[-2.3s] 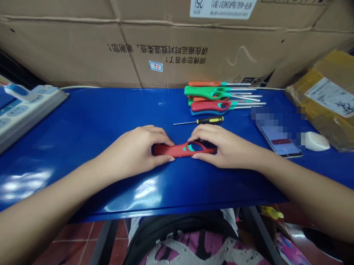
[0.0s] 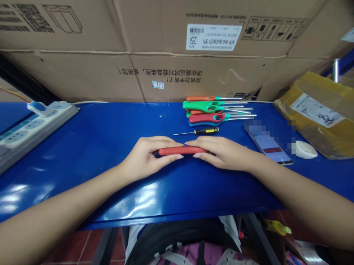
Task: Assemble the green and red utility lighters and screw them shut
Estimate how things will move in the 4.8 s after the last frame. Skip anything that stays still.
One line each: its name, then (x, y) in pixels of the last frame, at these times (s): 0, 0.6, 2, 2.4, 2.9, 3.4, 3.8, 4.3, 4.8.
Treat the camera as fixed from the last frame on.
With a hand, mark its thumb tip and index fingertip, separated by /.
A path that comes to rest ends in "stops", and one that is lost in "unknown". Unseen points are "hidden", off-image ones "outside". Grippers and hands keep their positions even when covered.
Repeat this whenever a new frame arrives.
red utility lighter: (188, 150) (186, 147) (188, 152) (182, 143) (182, 146) (182, 146) (182, 146) (192, 156) (192, 156)
black and yellow screwdriver: (201, 132) (201, 132) (201, 132) (201, 132) (201, 132) (201, 132) (201, 132) (201, 132) (185, 133)
left hand: (183, 159)/(186, 151) (174, 154)/(180, 147) (185, 159)/(180, 165) (177, 143)/(170, 156) (179, 153)/(173, 161) (180, 149)/(171, 161) (181, 153)/(177, 155) (177, 164)/(186, 147) (173, 166)/(177, 156)
right hand: (195, 157)/(186, 149) (203, 151)/(198, 152) (205, 152)/(209, 155) (204, 145)/(204, 145) (207, 148)/(204, 150) (206, 147)/(204, 148) (203, 149)/(203, 149) (210, 136)/(207, 130) (189, 140)/(189, 136)

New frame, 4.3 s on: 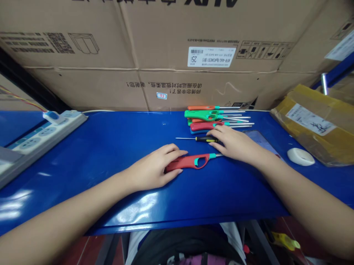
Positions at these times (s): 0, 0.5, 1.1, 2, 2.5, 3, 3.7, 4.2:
red utility lighter: (194, 162) (194, 163) (194, 164) (204, 165) stops
black and yellow screwdriver: (201, 139) (187, 140) (186, 134) (214, 130) (211, 133) (209, 131) (208, 128) (205, 128)
left hand: (180, 170)/(188, 154) (176, 172)/(180, 162) (175, 173)/(179, 164) (187, 165)/(185, 152) (181, 161)/(184, 161) (177, 145)/(180, 148) (175, 144)/(177, 143) (171, 138)/(173, 137)
right hand: (210, 143)/(208, 137) (190, 146)/(190, 143) (186, 136)/(187, 133) (230, 106)/(222, 122) (227, 109)/(221, 124) (230, 113)/(221, 121) (230, 111)/(219, 120) (221, 116)/(216, 122)

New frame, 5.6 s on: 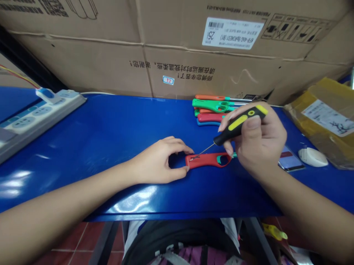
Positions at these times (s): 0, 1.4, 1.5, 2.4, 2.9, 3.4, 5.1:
black and yellow screwdriver: (228, 133) (220, 138) (220, 138) (220, 140) (219, 139) (218, 141) (216, 142)
right hand: (249, 116)/(234, 119) (232, 124)/(223, 127) (232, 125)/(222, 126) (227, 133)/(223, 125) (230, 133)/(220, 109) (217, 143)/(220, 113) (219, 143)/(217, 113)

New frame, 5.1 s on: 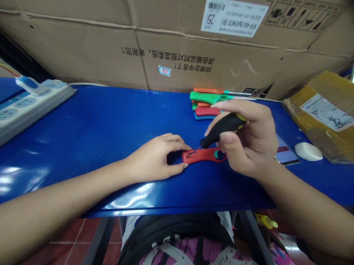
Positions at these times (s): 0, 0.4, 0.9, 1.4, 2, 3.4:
right hand: (217, 137)/(216, 104) (225, 142)/(223, 102) (211, 149)/(218, 118) (228, 139)/(226, 95) (211, 144)/(217, 120) (219, 142)/(216, 114)

